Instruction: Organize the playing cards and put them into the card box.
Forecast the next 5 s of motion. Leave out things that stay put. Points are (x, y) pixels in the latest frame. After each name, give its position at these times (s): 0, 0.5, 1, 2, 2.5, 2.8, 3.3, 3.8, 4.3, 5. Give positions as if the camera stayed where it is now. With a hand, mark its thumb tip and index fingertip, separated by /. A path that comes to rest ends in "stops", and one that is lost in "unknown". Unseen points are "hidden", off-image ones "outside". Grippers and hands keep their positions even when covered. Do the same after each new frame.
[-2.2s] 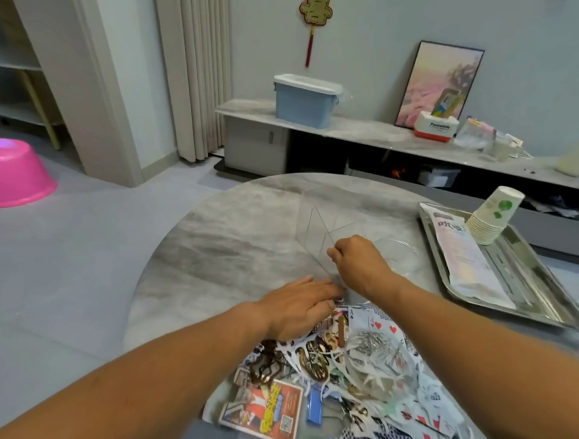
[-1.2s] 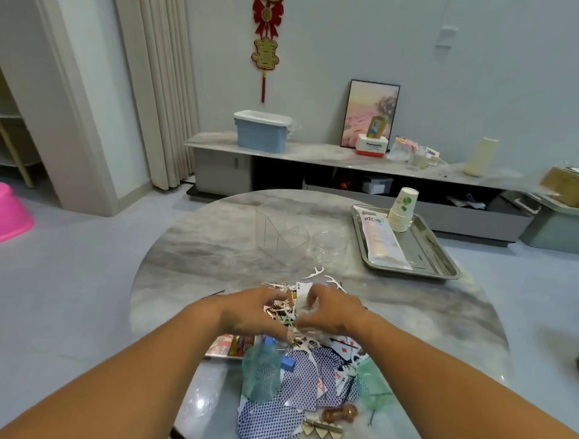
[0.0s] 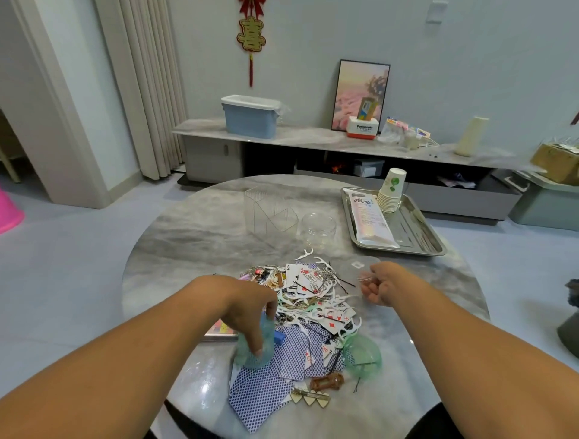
green plastic cup: (256, 342) (207, 247) (194, 268) (188, 269) stops
green round lid: (361, 356) (361, 356) (362, 356) (375, 297) (387, 308) stops
playing card box: (221, 330) (221, 330) (221, 330) (221, 330) (221, 330) (221, 330) (204, 320) (220, 303) (223, 260) (242, 256)
brown hair clip: (327, 382) (327, 382) (327, 382) (327, 382) (336, 371) (330, 360) (319, 343) (309, 328) (310, 322) (342, 276)
bunch of blue-backed playing cards: (294, 355) (294, 355) (294, 355) (294, 347) (263, 331) (291, 328) (263, 331) stops
left hand: (262, 351)/(275, 315) (215, 263)/(208, 232) (210, 260)/(185, 231) (291, 360)/(311, 312) (345, 385)/(353, 335) (314, 331)/(309, 293) (221, 307)/(191, 290) (236, 302)/(215, 277) (219, 249)/(220, 260) (228, 253)/(220, 224)
right hand: (369, 270)/(362, 273) (366, 274)/(375, 277) (341, 355)/(355, 323) (362, 309)/(379, 303) (342, 323)/(338, 294) (312, 377)/(317, 313) (293, 341)/(298, 317) (301, 333)/(314, 326) (298, 326)/(301, 315) (349, 274)/(338, 273)

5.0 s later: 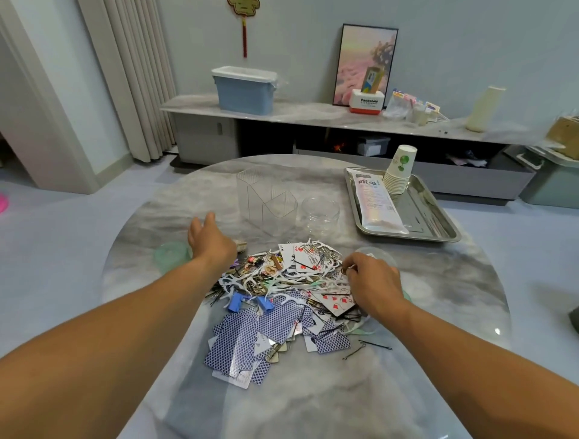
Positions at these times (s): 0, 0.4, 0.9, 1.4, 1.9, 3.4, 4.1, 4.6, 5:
playing card box: (235, 247) (217, 250) stops
brown hair clip: (347, 268) (355, 274) (365, 282) stops
bunch of blue-backed playing cards: (262, 326) (262, 326) (280, 328) (286, 329) (321, 287) (321, 311) (352, 279) (340, 273) (338, 253)
left hand: (219, 243)/(210, 211) (270, 304)/(247, 267) (274, 337)/(240, 289) (286, 325)/(253, 278) (282, 319)/(251, 279) (303, 326)/(311, 310) (308, 313)/(314, 284) (312, 319)/(310, 298) (307, 281)/(287, 239)
right hand: (354, 265)/(342, 264) (353, 271)/(353, 265) (303, 307)/(313, 315) (280, 311)/(303, 303) (312, 277)/(324, 272) (312, 297)/(342, 279) (352, 263)/(365, 243) (345, 264)/(345, 271) (345, 255)/(346, 254)

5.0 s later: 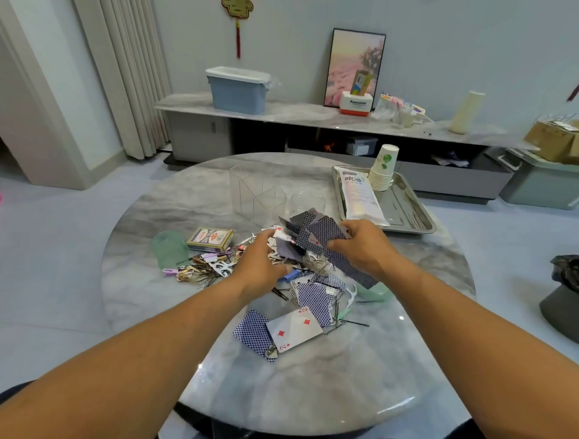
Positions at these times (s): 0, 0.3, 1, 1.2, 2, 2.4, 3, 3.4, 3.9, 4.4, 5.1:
bunch of blue-backed playing cards: (321, 240) (317, 230) (311, 271) (308, 274) (311, 272) (326, 247) (299, 248) (321, 246) (305, 243) (297, 249) (308, 226)
left hand: (292, 265)/(275, 227) (292, 258)/(270, 215) (294, 278)/(295, 247) (294, 285)/(298, 256) (295, 290)/(285, 279) (273, 241)/(270, 221) (273, 256)/(276, 218) (263, 248)/(266, 215) (267, 252)/(278, 216) (275, 264)/(281, 217) (271, 262)/(271, 224)
right hand: (327, 241)/(328, 241) (327, 232)/(325, 227) (307, 273)/(305, 257) (309, 285)/(308, 257) (299, 271)/(312, 269) (320, 244)/(326, 247) (286, 243)/(302, 249) (313, 239)/(324, 244) (295, 236)/(305, 241) (299, 245)/(309, 243) (307, 228)/(312, 216)

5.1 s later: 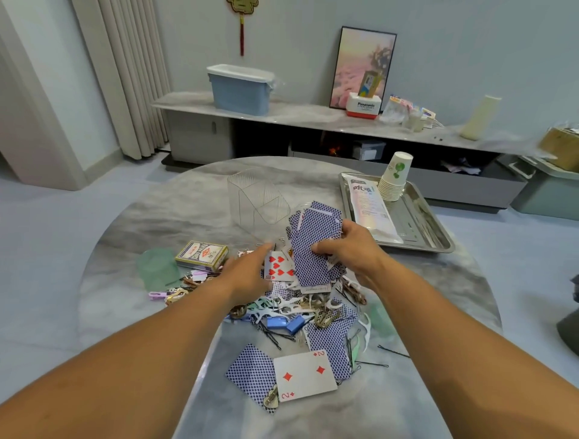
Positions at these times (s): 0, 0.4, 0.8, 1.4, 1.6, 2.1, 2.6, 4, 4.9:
bunch of blue-backed playing cards: (315, 246) (309, 268) (303, 261) (305, 265) (287, 243) (249, 239) (241, 238) (238, 287) (269, 254)
left hand: (273, 285)/(273, 240) (284, 287)/(288, 258) (292, 288)/(297, 248) (302, 278)/(299, 253) (291, 251)/(273, 226) (259, 244)/(242, 227) (248, 244)/(237, 234) (242, 286)/(242, 290) (267, 252)/(271, 255)
right hand: (314, 249)/(320, 235) (312, 274)/(308, 250) (310, 273)/(303, 242) (325, 279)/(315, 234) (345, 264)/(337, 234) (275, 275)/(291, 247) (269, 298)/(286, 259) (261, 311)/(272, 295) (305, 255)/(303, 251)

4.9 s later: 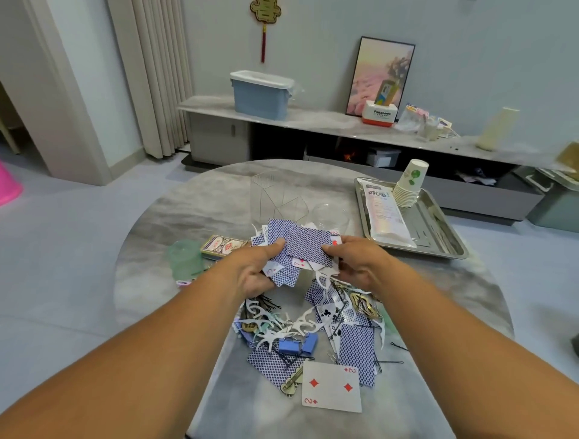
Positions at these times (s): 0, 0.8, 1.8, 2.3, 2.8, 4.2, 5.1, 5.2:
bunch of blue-backed playing cards: (289, 250) (284, 235) (267, 242) (261, 245) (260, 252) (253, 244) stops
left hand: (288, 248)/(291, 251) (289, 239)/(282, 228) (276, 246)/(263, 235) (272, 251)/(256, 241) (270, 253)/(243, 242) (261, 246)/(242, 236) (259, 246)/(246, 239) (259, 248)/(245, 240)
right hand: (324, 252)/(321, 249) (350, 333)/(365, 315) (312, 305)/(328, 245) (297, 304)/(333, 277) (285, 308)/(309, 267) (288, 299)/(309, 291) (287, 332)/(293, 277) (280, 331)/(293, 283)

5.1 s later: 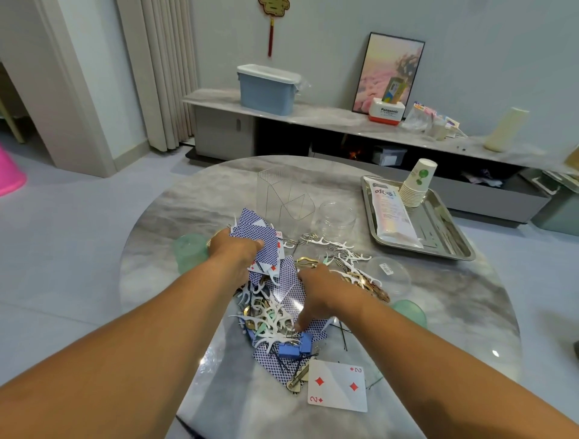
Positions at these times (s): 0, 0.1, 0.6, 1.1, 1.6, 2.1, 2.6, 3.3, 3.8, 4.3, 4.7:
bunch of blue-backed playing cards: (258, 239) (259, 239) (253, 234) (284, 247) (311, 234) (320, 256) (368, 239) (353, 242) (383, 267) (362, 295) (374, 292)
two of diamonds card: (337, 386) (337, 386) (337, 386) (337, 386) (337, 386) (337, 386) (337, 386) (337, 386) (340, 372) (332, 321) hidden
left hand: (265, 243)/(253, 235) (266, 245)/(253, 236) (260, 237)/(244, 232) (287, 247)/(279, 237) (322, 255)/(306, 236) (329, 267)/(306, 230) (317, 289)/(309, 264) (311, 246)/(319, 246) (349, 392)/(329, 352) (317, 292)/(339, 296) (295, 335)/(267, 306)
right hand: (292, 330)/(299, 274) (286, 328)/(298, 281) (289, 309)/(310, 289) (321, 254)/(325, 254) (312, 263)/(330, 203) (314, 269)/(314, 248) (362, 244)/(369, 235) (343, 243)/(354, 235) (372, 268)/(383, 259) (353, 297)/(363, 283) (358, 290)/(374, 283)

